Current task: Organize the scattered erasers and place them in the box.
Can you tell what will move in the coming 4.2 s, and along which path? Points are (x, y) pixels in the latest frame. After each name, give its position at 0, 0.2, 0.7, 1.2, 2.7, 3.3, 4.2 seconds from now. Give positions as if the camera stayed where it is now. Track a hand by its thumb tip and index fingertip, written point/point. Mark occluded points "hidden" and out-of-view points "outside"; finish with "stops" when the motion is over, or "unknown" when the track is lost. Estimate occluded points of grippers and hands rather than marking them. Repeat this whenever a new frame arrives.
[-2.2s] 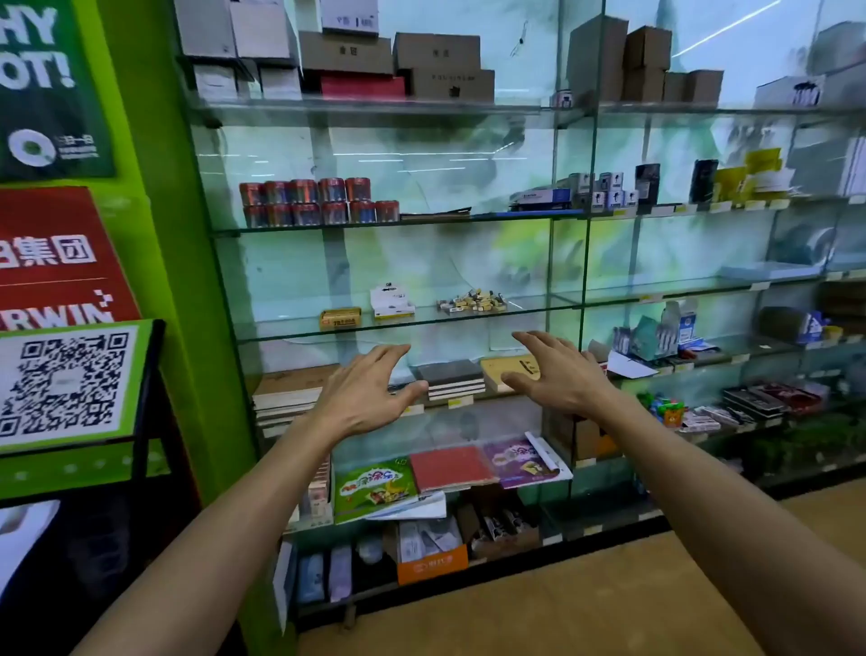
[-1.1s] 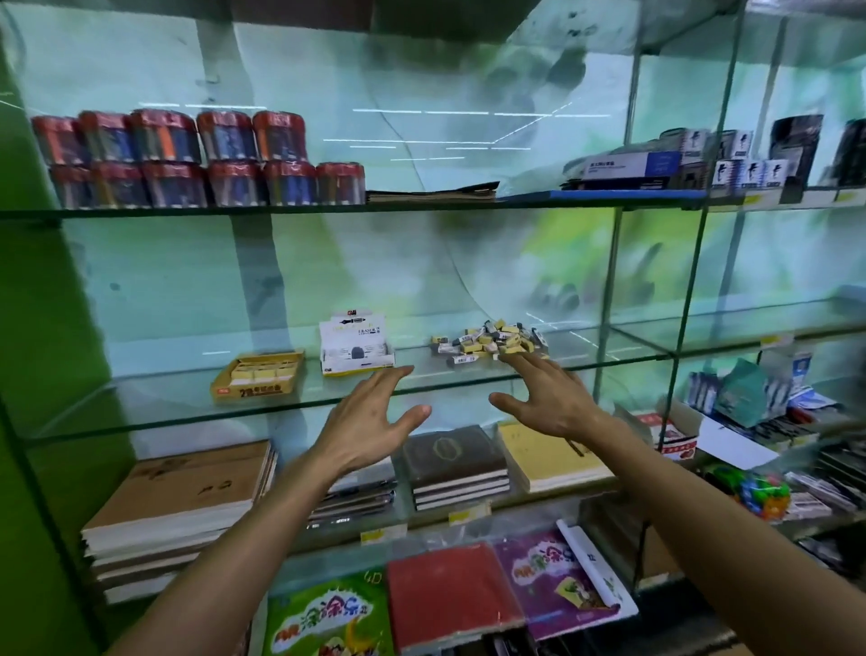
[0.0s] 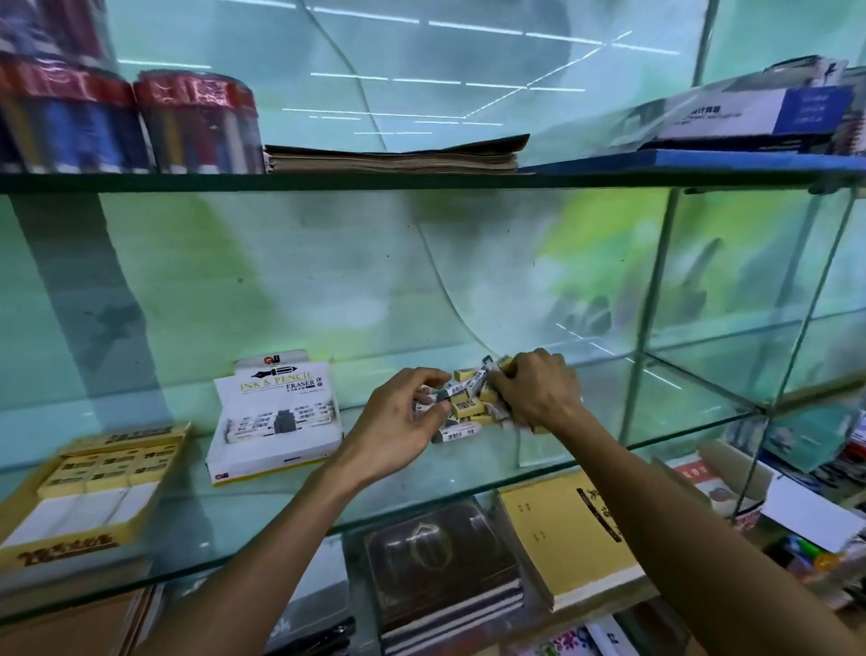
white eraser with grey tip: (486, 369) (487, 364) (422, 337) (345, 352) (267, 432) hidden hidden
white eraser with grey tip: hidden hidden hidden hidden hidden (421, 405) (373, 365)
left hand: (447, 400)/(450, 375) (447, 392)/(450, 369) (413, 348)/(409, 329) (335, 358)/(333, 333) (252, 436)/(258, 427) (374, 414)/(377, 411) (346, 365)/(347, 361)
right hand: (492, 369)/(517, 383) (488, 360)/(510, 389) (443, 346)/(439, 342) (355, 372)/(353, 360) (364, 371)/(361, 375) (431, 394)/(433, 393) (386, 374)/(385, 369)

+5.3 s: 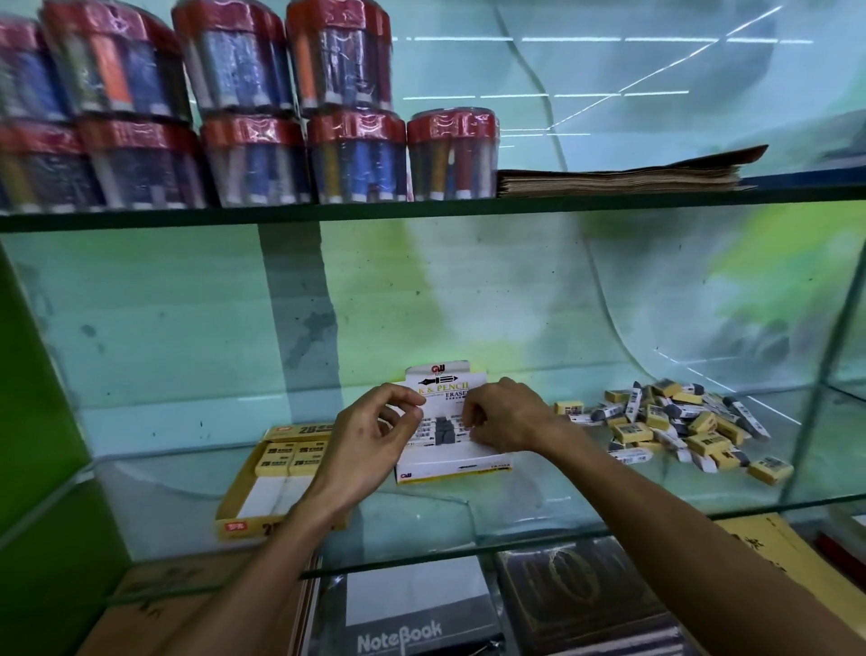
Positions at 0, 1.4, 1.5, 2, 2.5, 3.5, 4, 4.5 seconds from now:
yellow 2B eraser: (570, 407) (589, 401) (586, 401) (578, 390) (580, 377) (309, 448) (240, 481) (247, 481)
left hand: (418, 410)/(423, 406) (540, 401)/(545, 398) (538, 398)/(544, 396) (527, 398)/(532, 393) (547, 394)/(540, 387) (285, 361)/(299, 363) (241, 377)/(255, 378) (246, 378)/(257, 379)
right hand: (479, 425)/(464, 421) (582, 399)/(577, 393) (580, 399)/(577, 389) (554, 405)/(561, 386) (560, 406)/(562, 366) (337, 455)/(333, 445) (264, 476)/(264, 467) (266, 480)/(261, 464)

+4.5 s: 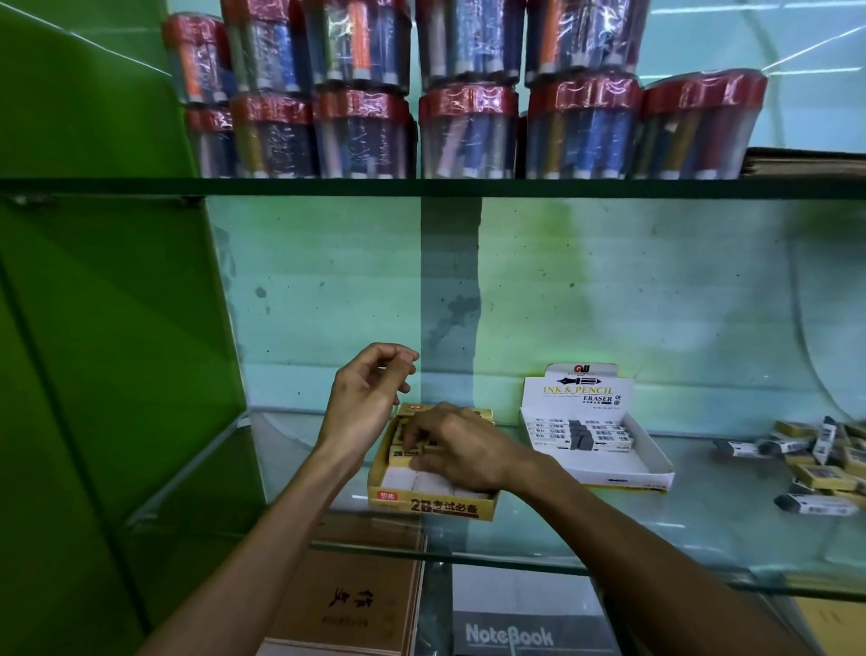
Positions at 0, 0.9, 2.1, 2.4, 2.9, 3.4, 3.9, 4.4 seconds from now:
yellow 2B eraser: hidden hidden (760, 419) (726, 417) (734, 406) (647, 403) (518, 410) (438, 456)
left hand: (405, 355)/(415, 357) (661, 376)/(671, 383) (716, 407)/(727, 398) (707, 414)/(713, 403) (670, 397)/(675, 388) (640, 414)/(651, 389) (501, 376)/(507, 364) (399, 341)/(414, 343)
right hand: (409, 456)/(403, 439) (726, 424)/(716, 427) (781, 415)/(762, 422) (752, 407)/(733, 412) (739, 408)/(723, 393) (662, 409)/(668, 397) (527, 420)/(524, 412) (448, 456)/(442, 449)

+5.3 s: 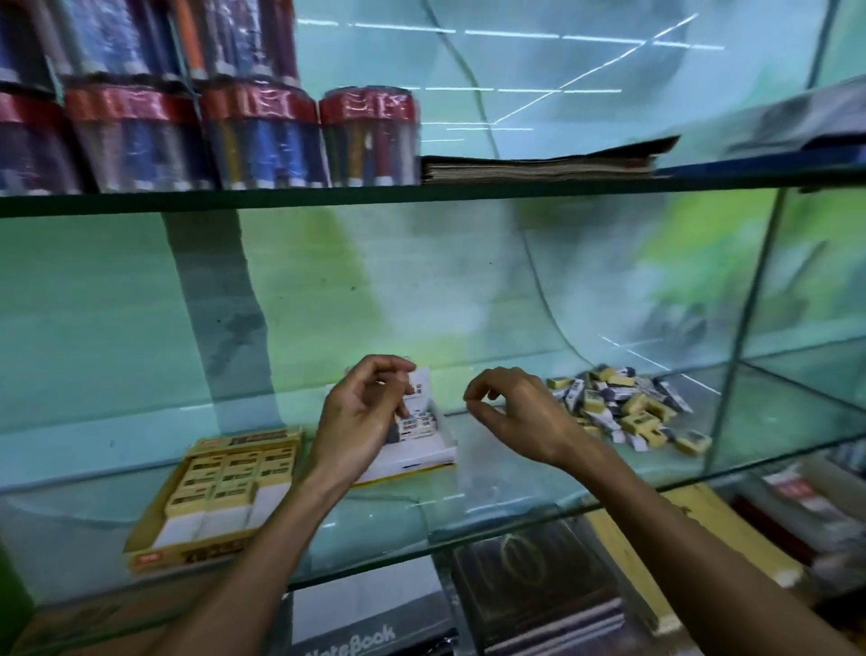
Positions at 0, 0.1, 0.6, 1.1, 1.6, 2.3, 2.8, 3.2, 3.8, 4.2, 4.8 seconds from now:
white eraser with grey tip: (510, 408) (510, 408) (511, 406) (454, 380) (384, 370) (368, 443) hidden hidden hidden hidden hidden
white eraser with grey tip: hidden hidden hidden hidden hidden (545, 400) (545, 400) (540, 402) (527, 370) (496, 365) (415, 387)
left hand: (399, 375)/(411, 372) (426, 377)/(439, 372) (423, 363)/(433, 360) (432, 377)/(430, 368) (382, 369)/(380, 364) (365, 437)/(376, 428) (459, 417)/(461, 420) (509, 430)/(510, 433) (484, 408)/(490, 412) (470, 383)/(469, 372) (394, 381)/(393, 377)
right hand: (472, 404)/(468, 402) (502, 396)/(495, 386) (511, 403)/(505, 395) (461, 374)/(456, 380) (431, 384)/(429, 391) (442, 384)/(439, 386) (513, 360)/(509, 364) (543, 398)/(537, 394) (532, 363)/(528, 376) (505, 362)/(494, 362) (425, 393)/(424, 389)

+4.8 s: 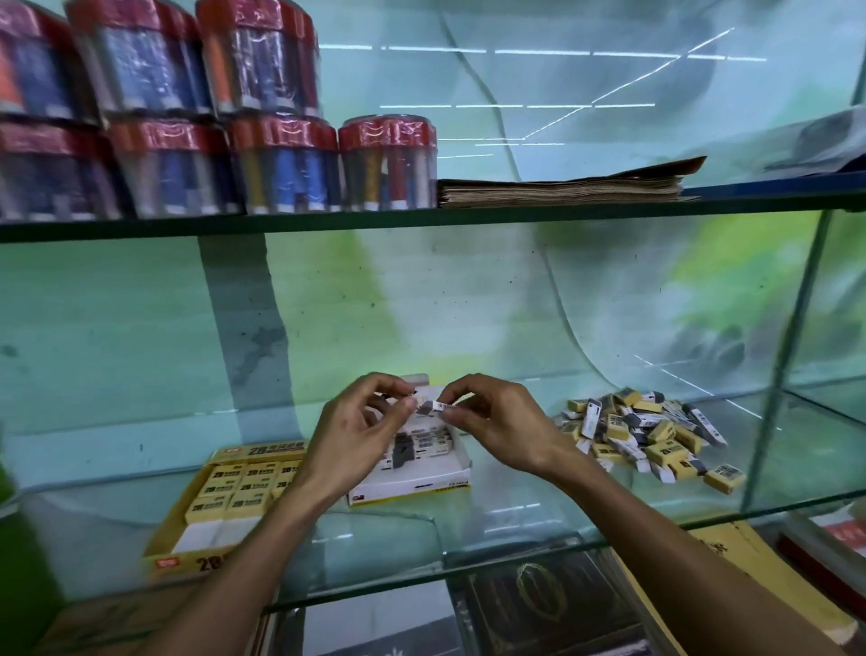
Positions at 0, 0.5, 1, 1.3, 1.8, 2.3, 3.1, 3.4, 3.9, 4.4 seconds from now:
white eraser with grey tip: (433, 406) (419, 457) hidden hidden hidden hidden hidden hidden hidden hidden
white eraser with grey tip: (591, 470) (591, 470) (591, 470) (591, 470) (590, 464) (537, 406) (401, 414) (394, 458) hidden hidden
left hand: (412, 399)/(412, 395) (350, 396)/(354, 398) (413, 409)/(419, 413) (535, 454)/(536, 450) (581, 463)/(582, 439) (520, 405)/(520, 373) (399, 420)/(402, 411) (387, 459)/(396, 446) (406, 447)/(414, 449) (562, 459)/(560, 457)
right hand: (443, 412)/(443, 407) (433, 447)/(424, 445) (493, 413)/(494, 413) (576, 408)/(573, 406) (602, 410)/(598, 415) (550, 412)/(543, 412) (479, 410)/(474, 410) (475, 408)/(472, 410) (516, 399)/(512, 401) (591, 442)/(566, 435)

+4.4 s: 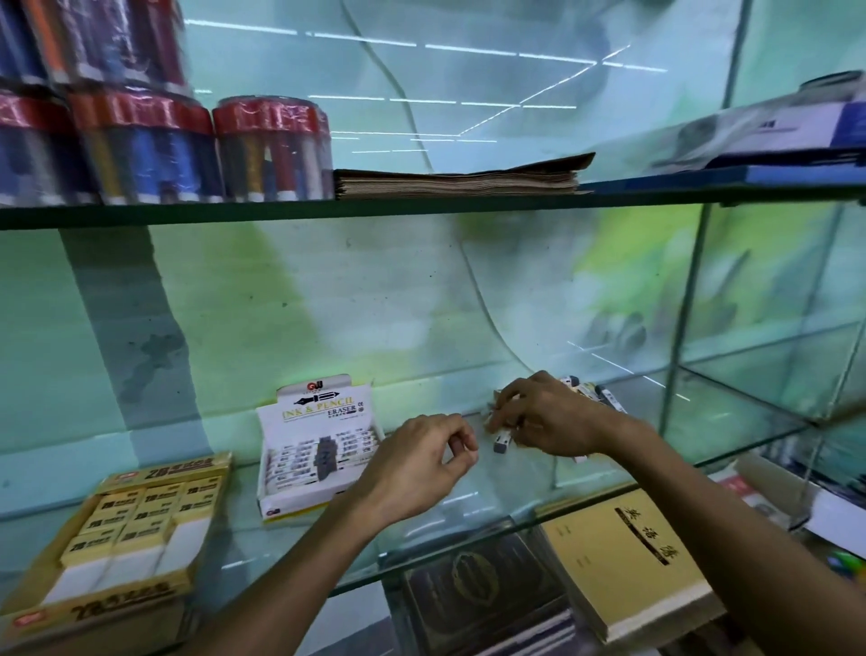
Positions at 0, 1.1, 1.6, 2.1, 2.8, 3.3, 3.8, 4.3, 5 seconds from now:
white eraser with grey tip: (503, 438) (417, 405) (340, 432) (343, 470) hidden hidden hidden hidden hidden
yellow 2B eraser: hidden hidden hidden hidden hidden (550, 384) (493, 372) (376, 393) (187, 505)
left hand: (479, 450)/(477, 448) (397, 416)/(404, 396) (294, 407)/(296, 406) (258, 422)/(262, 420) (450, 435)/(455, 434) (515, 424)/(516, 422) (463, 384)/(463, 374) (359, 389)/(365, 389) (128, 406)/(145, 404)
right hand: (509, 430)/(487, 425) (430, 408)/(426, 390) (347, 429)/(344, 422) (358, 459)/(351, 450) (510, 389)/(507, 384) (553, 380)/(553, 373) (513, 359)/(498, 369) (400, 397)/(400, 375) (206, 504)/(204, 492)

